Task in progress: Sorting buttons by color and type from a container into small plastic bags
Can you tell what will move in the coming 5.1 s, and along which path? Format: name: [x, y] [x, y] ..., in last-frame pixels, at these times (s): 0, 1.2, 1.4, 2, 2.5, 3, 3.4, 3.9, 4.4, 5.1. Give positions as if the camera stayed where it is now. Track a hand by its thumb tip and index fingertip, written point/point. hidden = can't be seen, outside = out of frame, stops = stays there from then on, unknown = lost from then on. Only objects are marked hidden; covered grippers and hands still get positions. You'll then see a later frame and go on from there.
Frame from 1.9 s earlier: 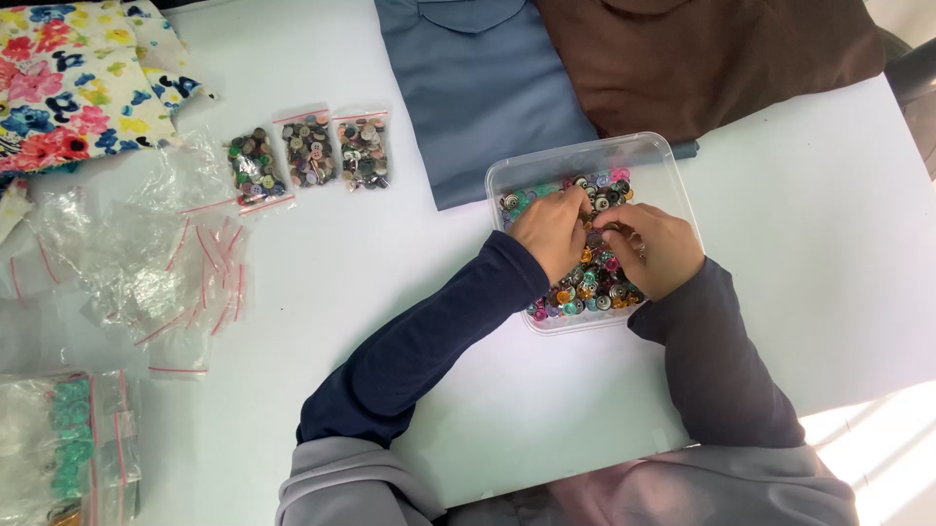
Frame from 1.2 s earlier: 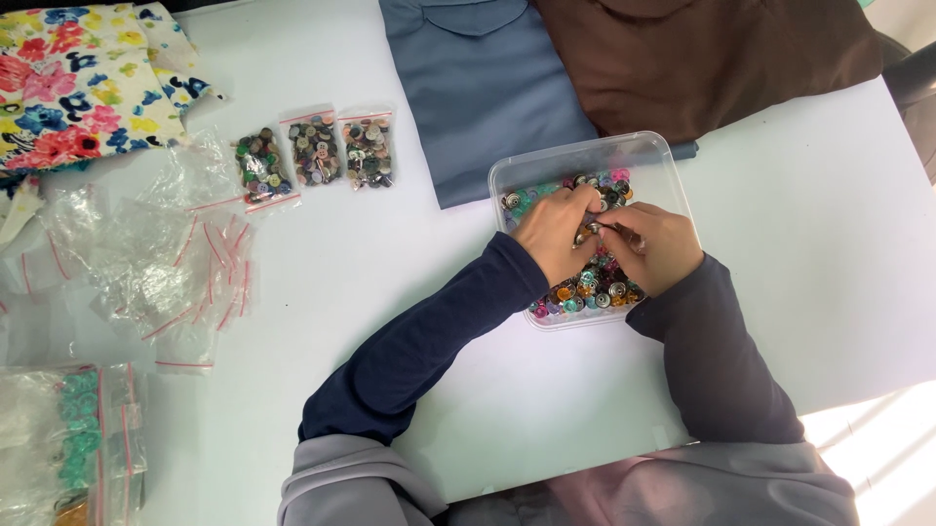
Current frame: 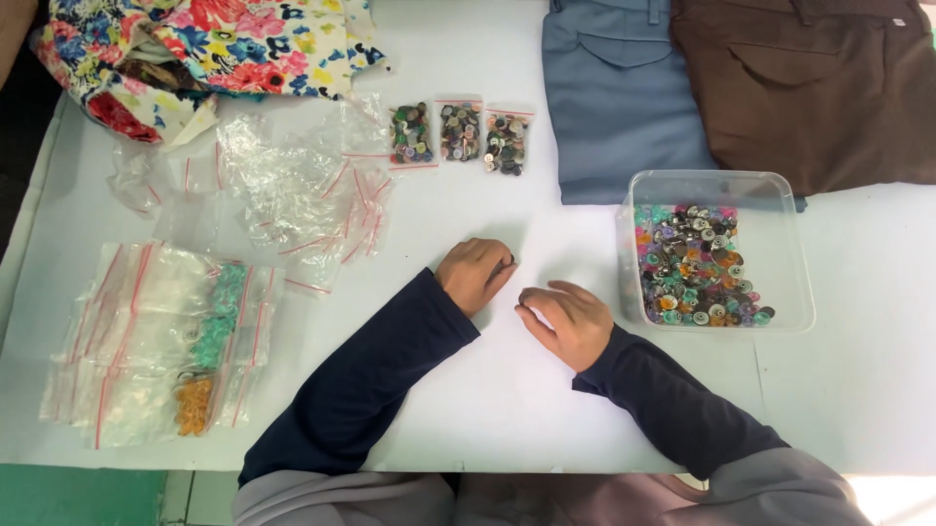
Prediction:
dark round button: [522, 300] [544, 259] stops
left hand: [512, 265]/[504, 263] [508, 270]/[507, 262] [507, 271]/[508, 261] [529, 283]/[529, 259] [668, 284]/[675, 242] [654, 266]/[660, 248] [661, 242]/[661, 238] [649, 255]/[653, 251] [652, 240]/[659, 240] [679, 233]/[686, 223]
right hand: [520, 305]/[527, 303] [545, 266]/[541, 263] [544, 268]/[542, 263] [529, 305]/[526, 292] [670, 277]/[687, 214] [658, 274]/[664, 249] [692, 252]/[684, 237] [694, 250]/[698, 232] [696, 264]/[692, 260] [669, 267]/[671, 262]

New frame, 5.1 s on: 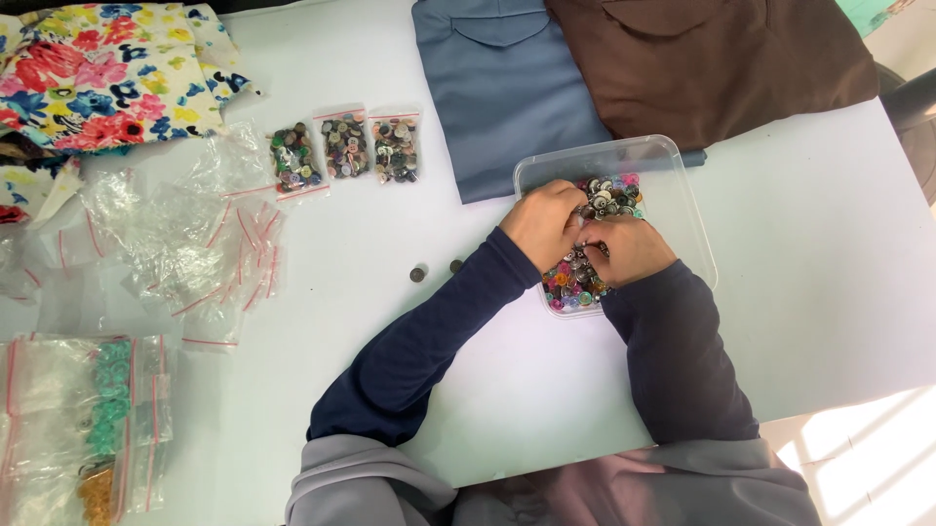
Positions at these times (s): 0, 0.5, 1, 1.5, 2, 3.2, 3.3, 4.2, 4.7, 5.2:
dark round button: hidden [457, 257] [393, 277] [346, 291] stops
dark round button: hidden hidden [388, 309] [379, 284] stops
left hand: [577, 217]/[582, 206] [463, 261]/[462, 247] [352, 300]/[349, 298] [345, 301]/[341, 294] [349, 302]/[342, 280] [350, 304]/[346, 283] [351, 304]/[347, 282] [544, 281]/[545, 259] [552, 237]/[548, 254] [552, 242]/[559, 234]
right hand: [583, 249]/[584, 244] [582, 249]/[565, 244] [376, 316]/[367, 307] [363, 293]/[364, 281] [365, 297]/[360, 278] [403, 281]/[409, 272] [405, 283]/[409, 272] [585, 238]/[580, 217] [577, 255]/[573, 248] [590, 252]/[592, 249]

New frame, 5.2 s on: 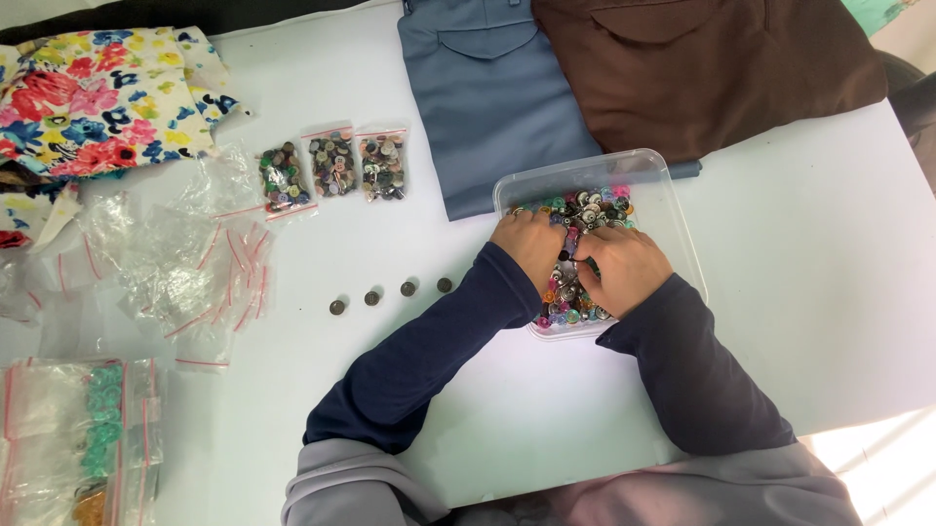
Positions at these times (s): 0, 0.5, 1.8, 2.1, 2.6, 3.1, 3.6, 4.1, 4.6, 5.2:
left hand: [542, 255]/[549, 247] [572, 231]/[575, 221] [398, 323]/[399, 325] [397, 325]/[398, 320] [398, 326]/[398, 320] [395, 326]/[395, 321] [510, 324]/[509, 299] [542, 246]/[538, 259] [552, 253]/[550, 253] [432, 280]/[430, 275]
right hand: [582, 265]/[584, 262] [586, 251]/[587, 242] [436, 315]/[433, 314] [437, 314]/[432, 312] [436, 316]/[429, 310] [434, 317]/[428, 309] [545, 297]/[525, 295] [570, 295]/[569, 283] [587, 250]/[576, 241] [575, 234]/[586, 219]

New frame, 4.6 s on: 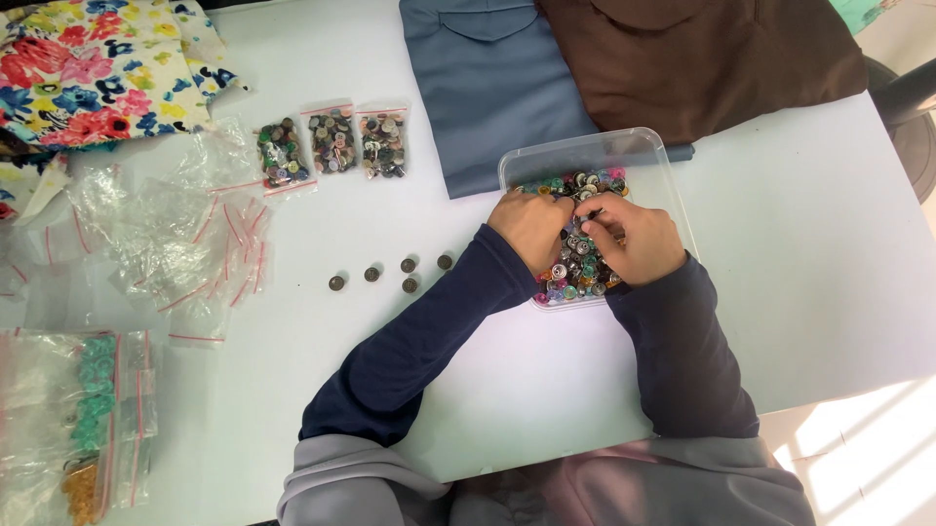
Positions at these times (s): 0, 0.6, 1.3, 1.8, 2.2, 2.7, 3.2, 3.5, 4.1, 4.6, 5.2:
dark round button: hidden [440, 235] [377, 278] [339, 304] stops
left hand: [555, 230]/[553, 230] [440, 250]/[440, 243] [335, 317]/[332, 312] [323, 319]/[322, 313] [325, 316]/[323, 311] [327, 325]/[310, 310] [415, 324]/[420, 320] [577, 284]/[567, 226] [560, 251]/[555, 231] [562, 215]/[571, 219] [601, 245]/[594, 212]
right hand: [590, 226]/[579, 216] [584, 203]/[594, 188] [353, 322]/[355, 319] [354, 308]/[357, 306] [355, 305]/[352, 305] [353, 317]/[351, 311] [501, 293]/[507, 285] [600, 268]/[593, 198] [593, 240]/[578, 214] [608, 220]/[592, 201] [608, 215]/[605, 190]

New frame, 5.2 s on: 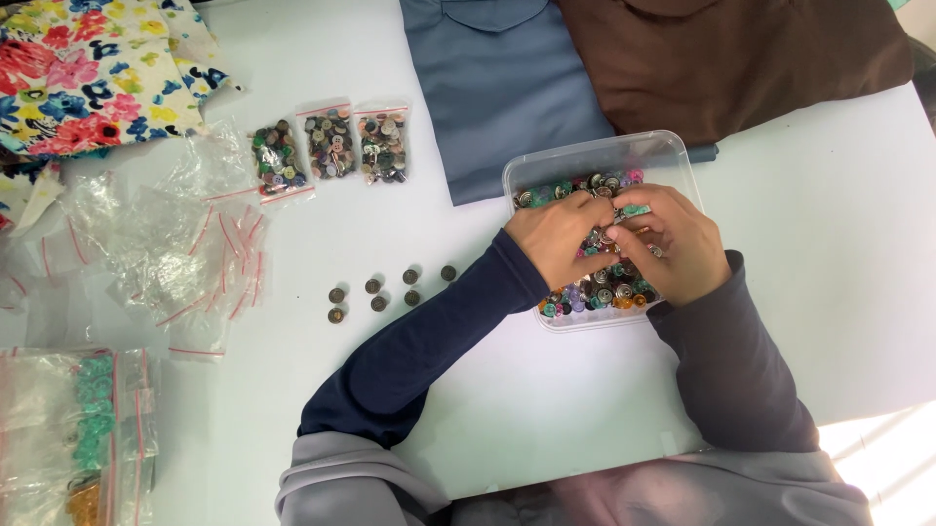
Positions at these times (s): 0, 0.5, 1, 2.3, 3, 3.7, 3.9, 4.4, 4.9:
dark round button: hidden hidden hidden [283, 318] [270, 329] [255, 341] stops
dark round button: hidden hidden hidden hidden [232, 377] [245, 370] [250, 368] [252, 367] hidden
small clear zip bag: hidden hidden hidden [192, 301] [192, 301] [192, 301] [208, 287] [173, 330] [249, 391]
left hand: [613, 260]/[605, 224] [591, 232]/[591, 233] [604, 218]/[610, 208] [294, 337]/[290, 335] [275, 361]/[260, 347] [221, 276]/[198, 262] [236, 276]/[221, 266] [187, 305]/[184, 301] [239, 392]/[249, 387]
right hand: [620, 228]/[618, 201] [627, 281]/[617, 250] [621, 241]/[613, 224] [298, 320]/[264, 308] [257, 355]/[230, 351] [260, 367]/[258, 361] [263, 363]/[265, 355] [266, 358]/[269, 357] [278, 353]/[266, 360]

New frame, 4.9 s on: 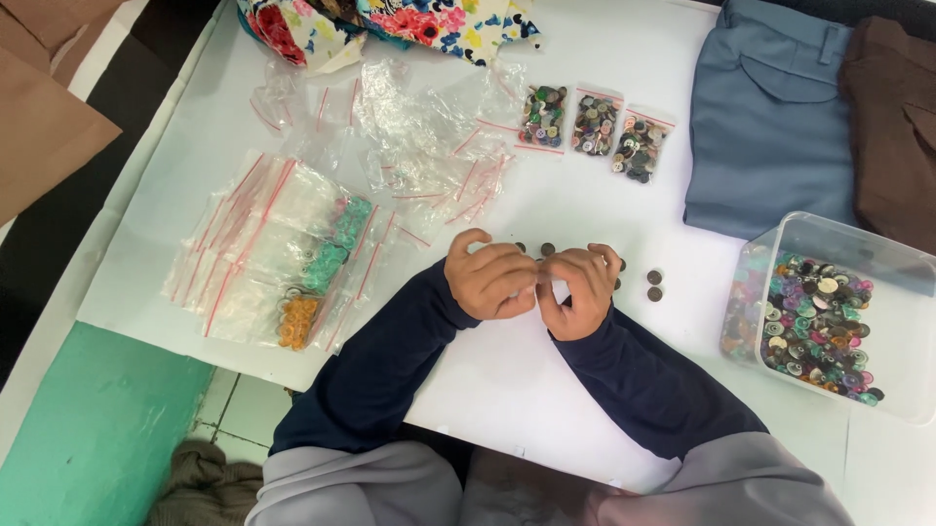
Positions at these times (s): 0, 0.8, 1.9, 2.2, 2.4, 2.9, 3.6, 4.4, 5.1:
dark round button: hidden hidden hidden hidden hidden [505, 271] [502, 268] [535, 252] [493, 250]
small clear zip bag: [529, 285] [524, 274] [514, 280] [512, 273] [512, 271] [499, 253] [484, 235] [506, 265] [487, 231]
left hand: [532, 280]/[531, 281] [529, 252]/[547, 256] [529, 274]/[550, 257] [527, 260]/[549, 250] [525, 260]/[546, 247] [516, 239]/[532, 223] [485, 204]/[518, 197] [524, 250]/[547, 248] [469, 197]/[517, 196]
right hand: [549, 267]/[538, 268] [561, 258]/[563, 258] [547, 255]/[549, 258] [549, 254]/[550, 253] [549, 254]/[548, 256] [560, 267]/[555, 259] [504, 270]/[501, 267] [551, 252]/[541, 244] [539, 268]/[537, 259]

